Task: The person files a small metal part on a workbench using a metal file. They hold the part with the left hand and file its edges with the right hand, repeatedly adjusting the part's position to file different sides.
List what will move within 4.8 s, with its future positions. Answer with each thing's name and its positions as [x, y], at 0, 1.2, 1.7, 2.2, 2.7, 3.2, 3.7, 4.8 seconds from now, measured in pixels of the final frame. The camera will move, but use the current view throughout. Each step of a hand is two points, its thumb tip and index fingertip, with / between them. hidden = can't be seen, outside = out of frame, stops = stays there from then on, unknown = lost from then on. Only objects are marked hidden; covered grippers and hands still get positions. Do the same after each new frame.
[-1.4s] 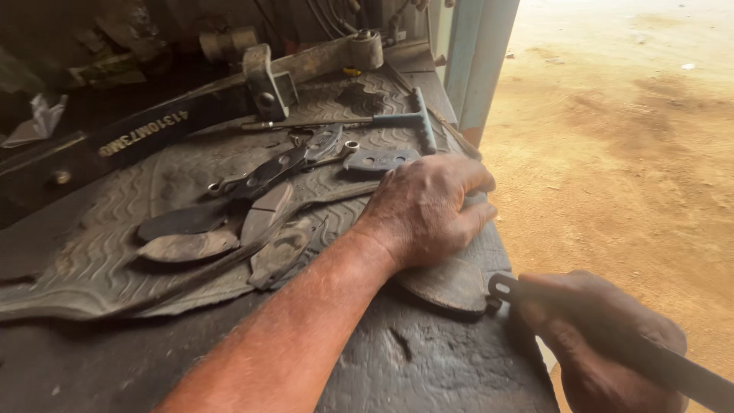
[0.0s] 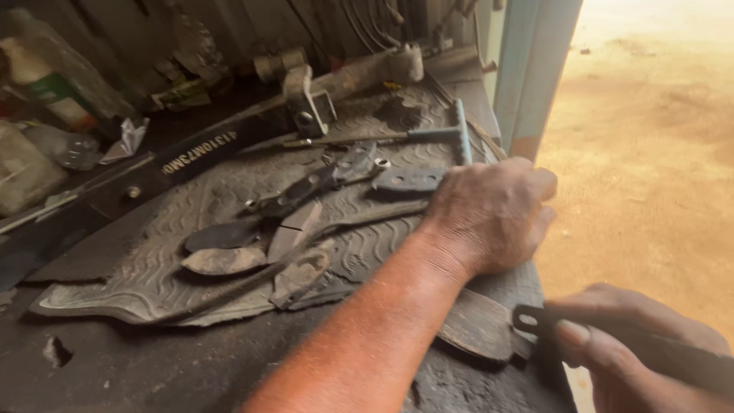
flat dark metal blade with a slotted end: [648, 350] [663, 368] [667, 379] [657, 373] [629, 358] [629, 351] [649, 371] [646, 357]
worn grey-brown brake pad: [473, 325] [473, 321] [468, 327] [473, 322] [480, 311] [482, 308] [482, 320] [482, 315]
right hand: [574, 334]/[557, 309] [555, 347]/[551, 327] [561, 348]/[557, 329] [581, 354]/[562, 329] [589, 352]/[582, 337] [571, 348]/[564, 324] [596, 357]/[591, 326] [584, 344]/[571, 323]

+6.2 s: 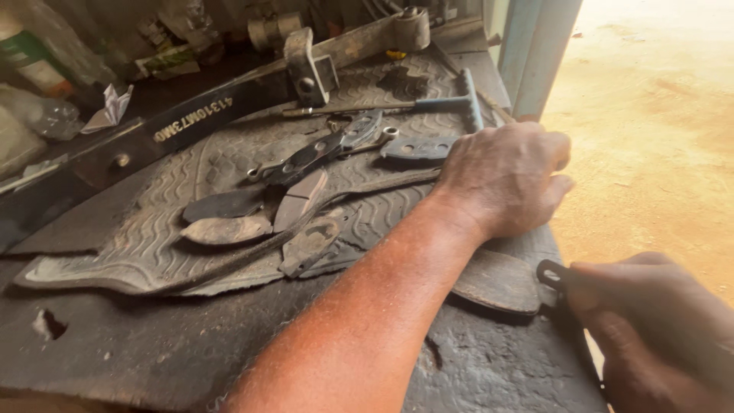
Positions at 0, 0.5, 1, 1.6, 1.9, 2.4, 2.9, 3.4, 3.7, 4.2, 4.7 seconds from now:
flat dark metal blade with a slotted end: [659, 325] [658, 322] [660, 329] [643, 322] [654, 321] [638, 323] [641, 320] [638, 315] [636, 320] [642, 313] [643, 306]
left hand: [566, 180]/[545, 181] [562, 174]/[542, 174] [558, 175]/[540, 177] [564, 175]/[545, 172] [562, 174]/[543, 172] [564, 173]/[544, 172] [564, 173]/[548, 168] [566, 178]/[548, 172] [568, 174]/[551, 167] [564, 177]/[543, 174] [568, 178]/[549, 171]
right hand: [577, 309]/[573, 300] [592, 307]/[583, 288] [610, 325]/[599, 296] [570, 303]/[561, 279] [589, 300]/[576, 276] [565, 307]/[554, 279] [566, 301]/[553, 281] [562, 295]/[551, 282] [582, 303]/[564, 277] [566, 300]/[558, 277] [585, 295]/[580, 270]

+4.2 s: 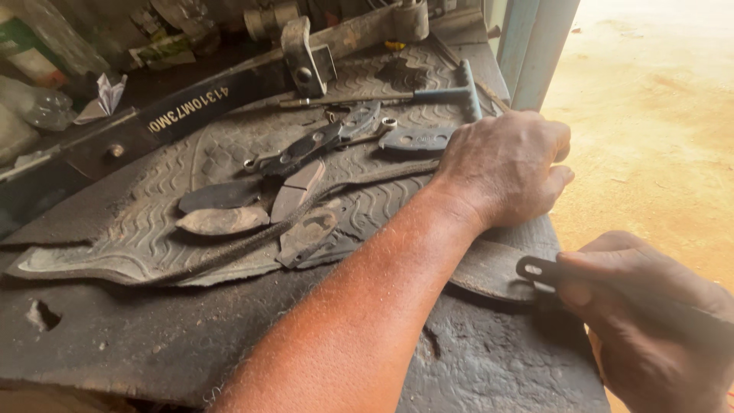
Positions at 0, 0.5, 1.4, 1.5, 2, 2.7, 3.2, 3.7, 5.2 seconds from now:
flat dark metal blade with a slotted end: [648, 305] [649, 298] [657, 303] [670, 308] [666, 304] [682, 309] [703, 300] [693, 295] [688, 297]
worn grey-brown brake pad: [487, 270] [492, 272] [487, 271] [489, 272] [491, 271] [504, 258] [502, 260] [501, 262] [496, 262]
right hand: [571, 292]/[563, 269] [590, 287]/[585, 262] [603, 284]/[595, 260] [610, 295]/[598, 272] [617, 294]/[597, 271] [614, 277]/[608, 269] [642, 267]/[639, 267] [614, 252]/[612, 247] [570, 241]/[567, 240]

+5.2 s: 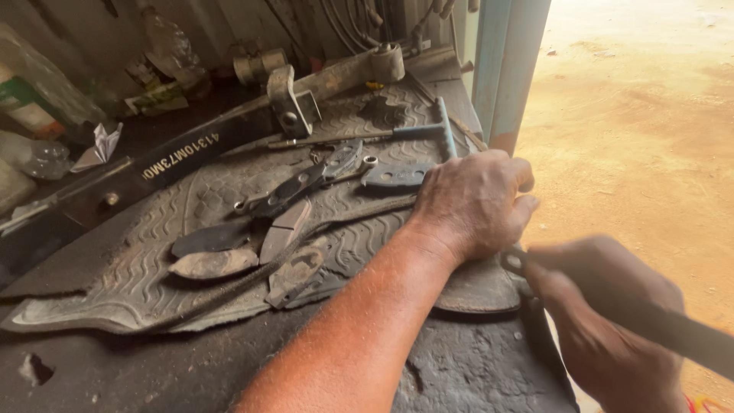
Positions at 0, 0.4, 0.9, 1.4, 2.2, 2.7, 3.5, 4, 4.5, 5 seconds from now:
flat dark metal blade with a slotted end: [642, 317] [648, 335] [652, 335] [655, 350] [656, 342] [647, 343] [653, 339] [649, 321] [647, 324] [656, 330]
right hand: [535, 268]/[534, 266] [545, 282]/[544, 272] [554, 276]/[550, 270] [544, 299]/[543, 290] [579, 286]/[580, 279] [559, 285]/[561, 277] [560, 287]/[554, 279] [553, 279]/[546, 274] [567, 299]/[555, 279] [574, 293]/[566, 281]

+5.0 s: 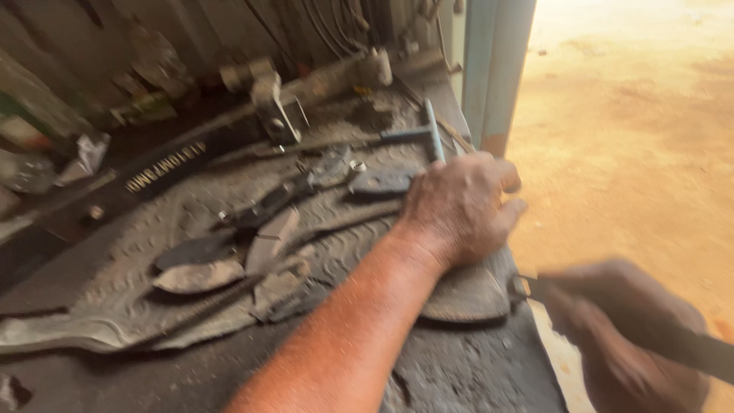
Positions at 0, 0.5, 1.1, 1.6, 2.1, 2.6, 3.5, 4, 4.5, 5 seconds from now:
flat dark metal blade with a slotted end: [642, 328] [644, 337] [660, 317] [636, 356] [646, 378] [631, 365] [622, 359] [666, 356] outside outside
worn grey-brown brake pad: [466, 295] [465, 301] [463, 300] [463, 297] [463, 301] [465, 305] [468, 308] [469, 307] [477, 283] [425, 325]
left hand: [519, 201]/[510, 189] [520, 201]/[507, 190] [521, 204]/[510, 192] [521, 203]/[510, 192] [517, 203]/[507, 198] [519, 201]/[509, 193] [518, 204]/[510, 194] [511, 201]/[504, 200] [522, 171]/[517, 183] [421, 365]/[421, 292]
right hand: [561, 293]/[554, 281] [547, 288]/[541, 277] [593, 285]/[595, 285] [540, 309]/[540, 293] [534, 307]/[537, 292] [535, 305]/[536, 291] [542, 305]/[544, 295] [531, 293]/[539, 291] outside/[661, 405] outside/[530, 389]

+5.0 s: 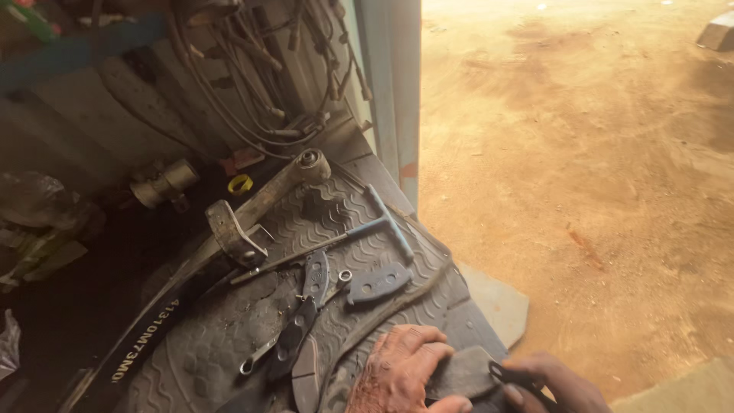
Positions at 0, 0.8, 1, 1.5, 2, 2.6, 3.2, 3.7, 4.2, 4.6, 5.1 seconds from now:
flat dark metal blade with a slotted end: [537, 388] [570, 397] [565, 393] [563, 397] [561, 400] [569, 325] [552, 318] [549, 332] [578, 393] [549, 379] outside
worn grey-brown brake pad: [461, 374] [445, 340] [446, 339] [445, 349] [451, 346] [454, 328] [454, 326] [438, 334] [437, 346] stops
left hand: [472, 403]/[446, 349] [450, 368]/[432, 320] [450, 370]/[432, 318] [451, 377]/[433, 328] [457, 377]/[438, 323] [464, 359]/[436, 309] [470, 354]/[438, 307] [454, 361]/[424, 315] [439, 372]/[426, 323] [445, 380]/[438, 329] [450, 378]/[439, 328]
right hand: [513, 386]/[512, 367] [519, 357]/[520, 342] [516, 357]/[519, 344] [516, 358]/[522, 345] [517, 368]/[513, 339] [541, 308]/[511, 270] [525, 301]/[494, 283] [551, 314]/[519, 297] [539, 362]/[520, 325] [513, 376]/[494, 335] [493, 369]/[488, 347]

